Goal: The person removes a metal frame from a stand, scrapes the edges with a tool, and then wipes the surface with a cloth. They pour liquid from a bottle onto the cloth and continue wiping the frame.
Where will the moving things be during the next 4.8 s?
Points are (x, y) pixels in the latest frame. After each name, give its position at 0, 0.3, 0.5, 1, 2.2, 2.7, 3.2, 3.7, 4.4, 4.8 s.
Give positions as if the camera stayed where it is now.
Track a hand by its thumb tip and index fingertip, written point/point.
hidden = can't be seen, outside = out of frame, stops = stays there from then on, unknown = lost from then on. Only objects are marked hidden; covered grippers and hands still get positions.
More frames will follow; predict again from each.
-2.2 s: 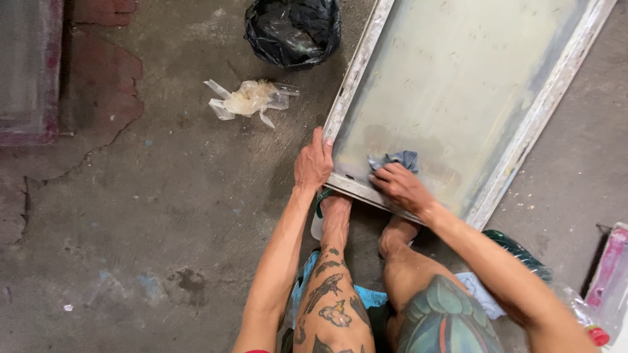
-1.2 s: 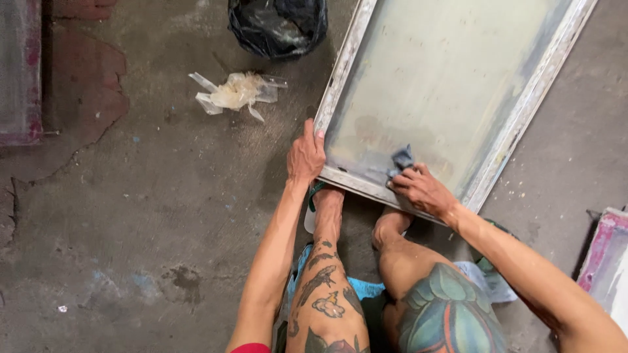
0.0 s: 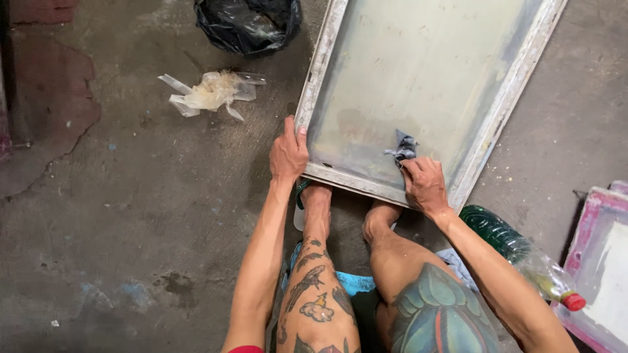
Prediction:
small blue-gray cloth: (404, 150) (396, 156) (397, 154) (377, 146) (402, 156) (428, 119) (431, 137) (424, 152) (422, 155) (420, 160)
left hand: (302, 131)/(296, 121) (303, 130)/(297, 120) (302, 130)/(296, 120) (301, 131)/(295, 121) (305, 131)/(299, 124) (394, 200)/(409, 178) (374, 201)/(405, 180) (371, 195)/(394, 180) (374, 197)/(380, 179) (375, 196)/(378, 177)
right hand: (401, 169)/(400, 165) (379, 176)/(377, 172) (388, 176)/(385, 174) (363, 163)/(370, 164) (386, 178)/(387, 176) (447, 118)/(447, 117) (419, 165)/(417, 166) (407, 181)/(408, 185) (399, 182)/(403, 182) (401, 184)/(406, 183)

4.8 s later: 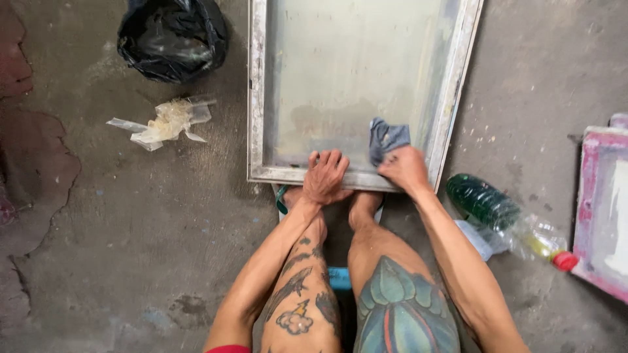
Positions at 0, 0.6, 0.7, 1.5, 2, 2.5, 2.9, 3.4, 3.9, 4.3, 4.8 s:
small blue-gray cloth: (388, 139) (378, 137) (381, 139) (382, 142) (378, 140) (378, 139) (374, 135) (372, 133) (369, 136) stops
left hand: (347, 185)/(341, 167) (347, 186)/(329, 170) (346, 188)/(327, 170) (345, 190)/(325, 170) (346, 188)/(325, 170) (335, 187)/(331, 169) (333, 184)/(324, 167) (331, 188)/(313, 167) stops
right hand: (373, 168)/(379, 166) (350, 165)/(355, 164) (368, 169)/(374, 167) (381, 169)/(387, 167) (369, 167)/(372, 166) (372, 160)/(376, 159) (355, 158)/(358, 158) (351, 156)/(357, 157) (344, 158)/(349, 159) (341, 159)/(346, 158) (354, 161)/(357, 162)

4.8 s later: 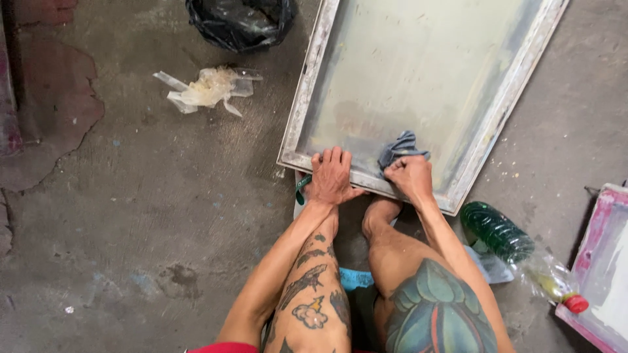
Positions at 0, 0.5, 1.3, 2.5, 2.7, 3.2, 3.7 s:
small blue-gray cloth: (401, 149) (404, 147) (402, 148) (391, 147) (391, 148) (385, 147) (385, 151)
left hand: (358, 191)/(344, 164) (359, 189)/(342, 165) (360, 188)/(343, 164) (336, 183)/(325, 169) (337, 183)/(327, 168) stops
right hand: (383, 168)/(387, 170) (376, 169)/(383, 171) (394, 168)/(398, 167) (365, 164)/(361, 161) (358, 163)/(355, 161) (363, 168)/(358, 170) (389, 174)/(375, 175)

